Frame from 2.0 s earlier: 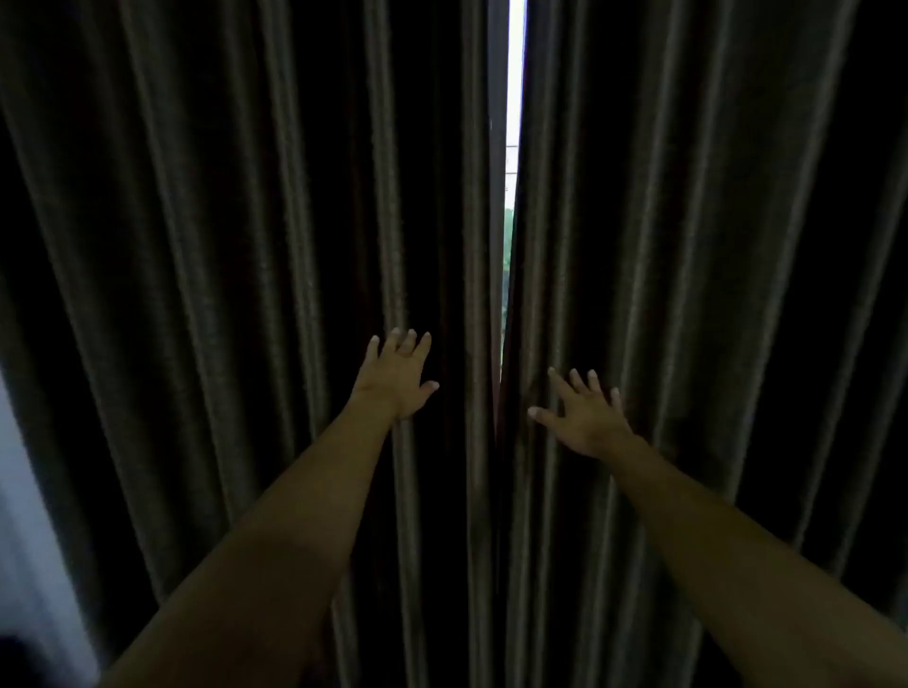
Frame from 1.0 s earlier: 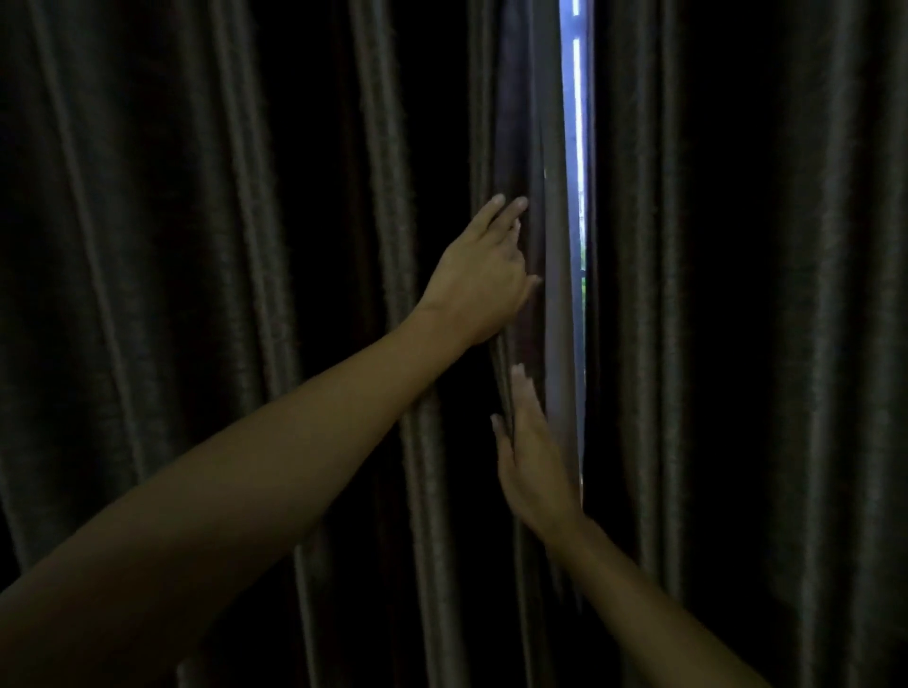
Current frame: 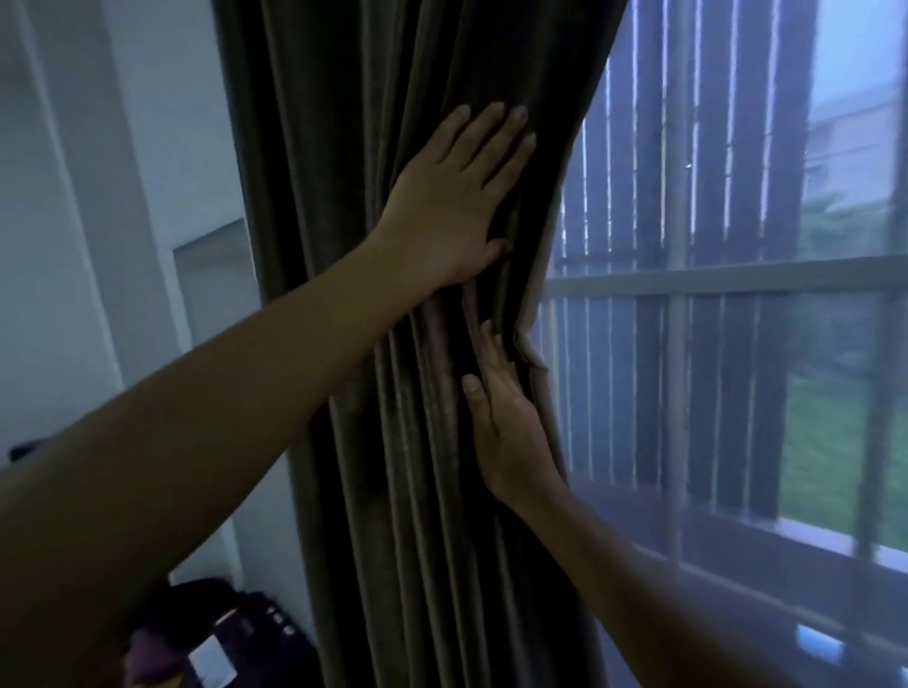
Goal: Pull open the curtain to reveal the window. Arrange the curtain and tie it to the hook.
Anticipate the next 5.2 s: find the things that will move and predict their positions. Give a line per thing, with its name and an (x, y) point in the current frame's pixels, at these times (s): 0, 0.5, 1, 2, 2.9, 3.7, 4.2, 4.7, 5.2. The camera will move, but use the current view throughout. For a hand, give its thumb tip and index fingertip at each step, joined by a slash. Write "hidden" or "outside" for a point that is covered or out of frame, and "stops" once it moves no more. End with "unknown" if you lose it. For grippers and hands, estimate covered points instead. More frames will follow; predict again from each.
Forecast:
brown curtain panel: (418, 340) (337, 313) (276, 314) (346, 337) hidden hidden hidden hidden hidden
left hand: (510, 237)/(533, 128) (379, 259)/(369, 181) (298, 268)/(285, 210) (604, 275)/(602, 191) unknown
right hand: (469, 374)/(482, 325) (341, 355)/(348, 320) (282, 346)/(289, 331) (618, 516)/(615, 433) unknown

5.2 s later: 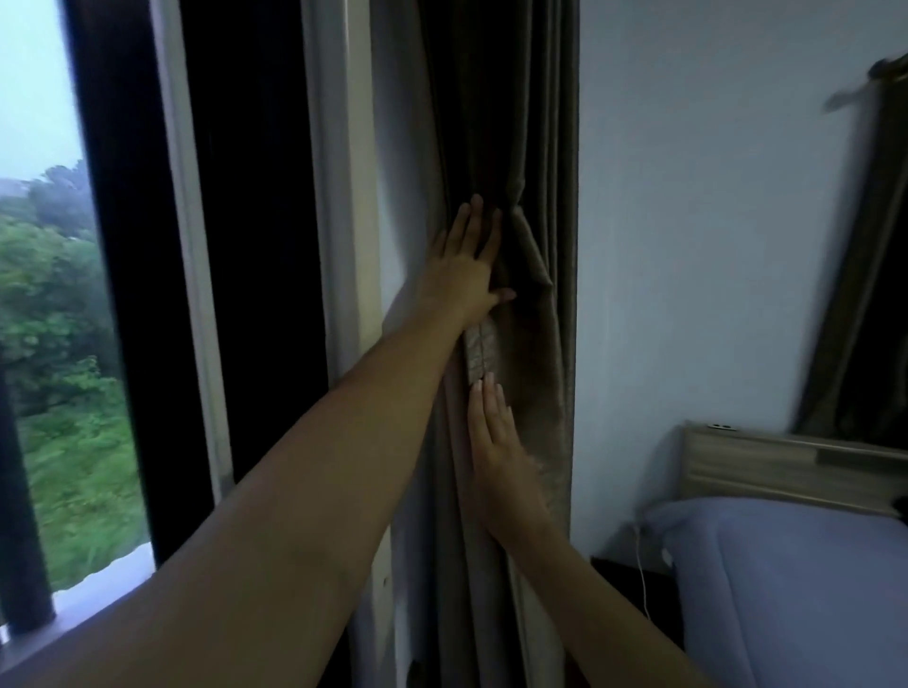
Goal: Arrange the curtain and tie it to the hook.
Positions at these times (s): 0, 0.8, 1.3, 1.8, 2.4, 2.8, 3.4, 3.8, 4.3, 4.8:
brown curtain panel: (511, 348) (481, 411) (415, 545) hidden (396, 521) (400, 482) (368, 568) (354, 588) (365, 595) (358, 662)
left hand: (513, 295)/(497, 210) (494, 348)/(470, 229) (311, 339)/(325, 221) outside (481, 400)/(362, 244) (369, 551)/(342, 440) (287, 632)/(269, 511) outside/(239, 550) outside/(255, 570) outside/(265, 564)
right hand: (490, 461)/(479, 386) (446, 547)/(446, 463) outside/(350, 605) unknown

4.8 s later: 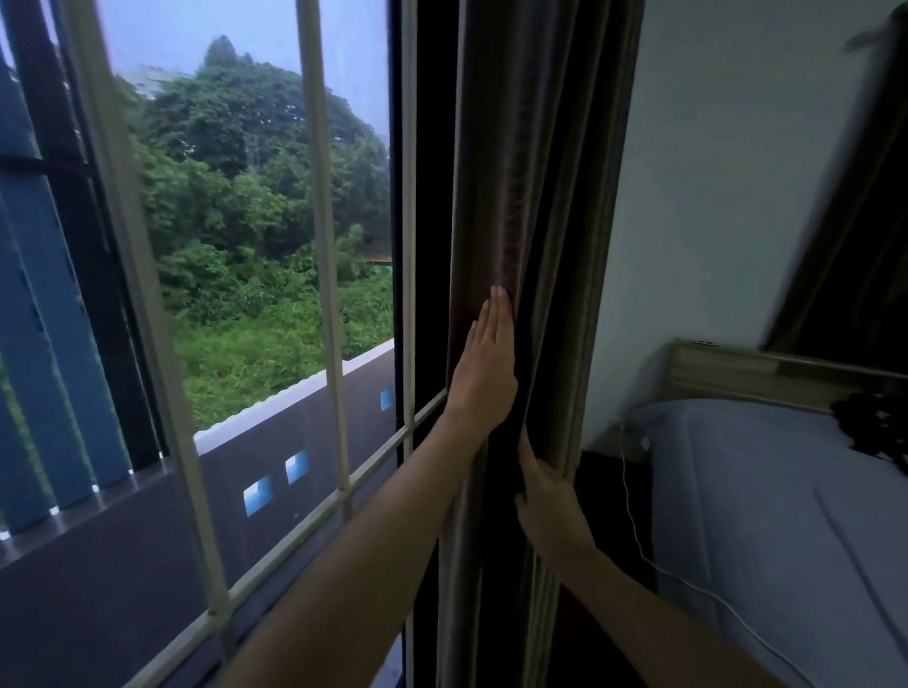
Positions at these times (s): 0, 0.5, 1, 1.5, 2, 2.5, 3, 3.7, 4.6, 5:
brown curtain panel: (525, 340) (521, 340) (524, 352) (523, 348) (520, 352) (522, 339) (521, 328) (520, 321) (521, 361) (528, 360)
left hand: (487, 363)/(497, 288) (495, 358)/(479, 306) (489, 353)/(481, 300) (504, 355)/(493, 300) (493, 363)/(493, 300) (499, 366)/(500, 302) (513, 360)/(481, 307) (500, 356)/(485, 307) (505, 368)/(493, 312) (547, 362)/(502, 312)
right hand: (519, 493)/(528, 419) (490, 528)/(494, 462) (547, 352)/(593, 297) (527, 423)/(547, 358) (537, 473)/(533, 408) (524, 506)/(505, 443) (499, 536)/(471, 493) (562, 379)/(563, 331) (530, 519)/(521, 448) (527, 514)/(520, 446)

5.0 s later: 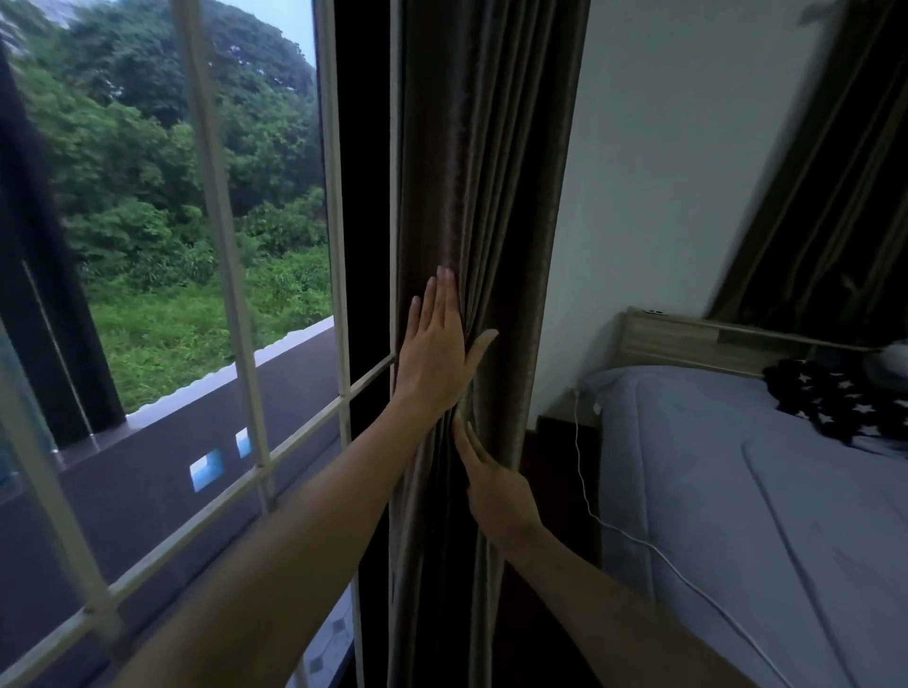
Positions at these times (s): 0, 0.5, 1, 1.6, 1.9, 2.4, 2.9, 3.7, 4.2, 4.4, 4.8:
brown curtain panel: (472, 326) (478, 314) (485, 310) (495, 322) (495, 331) (496, 323) (484, 322) (462, 319) (467, 312) (457, 326) (485, 328)
left hand: (490, 328)/(445, 276) (474, 322)/(450, 271) (478, 325)/(463, 268) (478, 327)/(469, 268) (485, 315)/(459, 269) (480, 328)/(453, 270) (477, 331)/(458, 272) (514, 318)/(465, 271) (494, 329)/(468, 276) (504, 327)/(470, 282) (502, 384)/(478, 372)
right hand: (472, 481)/(464, 414) (516, 422)/(520, 386) (510, 344)/(536, 295) (506, 437)/(492, 391) (491, 462)/(474, 413) (494, 478)/(482, 433) (523, 336)/(543, 293) (490, 455)/(473, 400) (458, 422)/(472, 394) (472, 457)/(478, 441) (518, 436)/(515, 430)

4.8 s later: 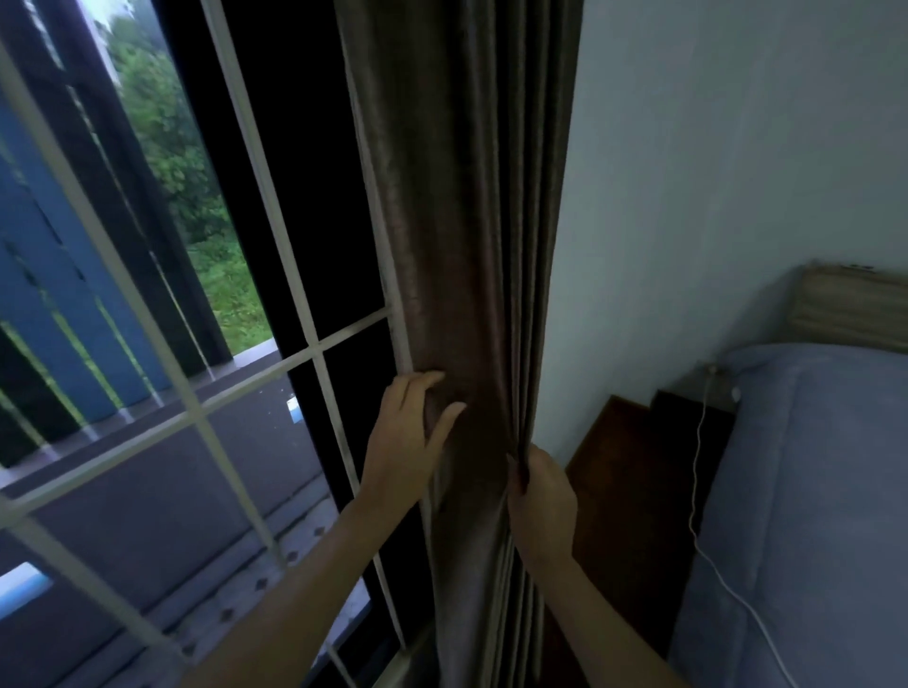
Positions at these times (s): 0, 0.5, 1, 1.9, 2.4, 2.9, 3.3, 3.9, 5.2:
brown curtain panel: (471, 312) (461, 315) (473, 306) (446, 331) (408, 347) (416, 350) (430, 347) (453, 334) (456, 333)
brown fabric tieback strap: hidden hidden hidden hidden (467, 489) (476, 463) (478, 454) (482, 485) (471, 472)
left hand: (460, 401)/(443, 375) (494, 433)/(461, 388) (483, 430)/(484, 421) (455, 472)/(431, 442) (443, 438)/(417, 430) (452, 433)/(423, 418) (468, 437)/(431, 416) (491, 454)/(470, 426) (427, 457)/(427, 458)
right hand: (512, 460)/(513, 450) (480, 466)/(484, 449) (459, 460)/(466, 438) (442, 495)/(452, 475) (463, 459)/(472, 441) (461, 455)/(465, 466) (481, 465)/(465, 457) (465, 483)/(468, 428) (461, 481)/(464, 451)

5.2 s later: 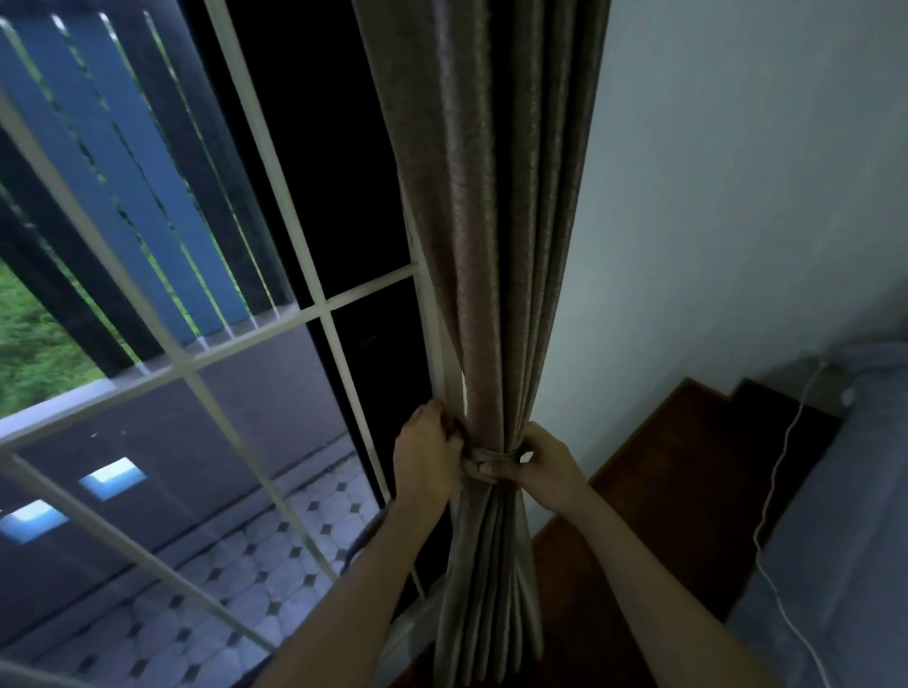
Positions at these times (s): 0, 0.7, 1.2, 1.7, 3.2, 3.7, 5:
brown curtain panel: (497, 298) (493, 292) (501, 300) (505, 307) (483, 307) (465, 312) (480, 322)
brown fabric tieback strap: (482, 467) (495, 462) (507, 449) (536, 452) (458, 585) (368, 513) (318, 491)
left hand: (448, 433)/(447, 434) (510, 465)/(512, 420) (517, 460)/(512, 419) (489, 468)/(495, 436) (486, 494)/(474, 501) (389, 506)/(407, 505) (371, 492)/(375, 480)
right hand: (482, 465)/(490, 432) (521, 452)/(506, 411) (534, 408)/(518, 407) (602, 462)/(586, 431) (478, 539)/(500, 520) (417, 504)/(417, 495) (415, 431)/(425, 415)

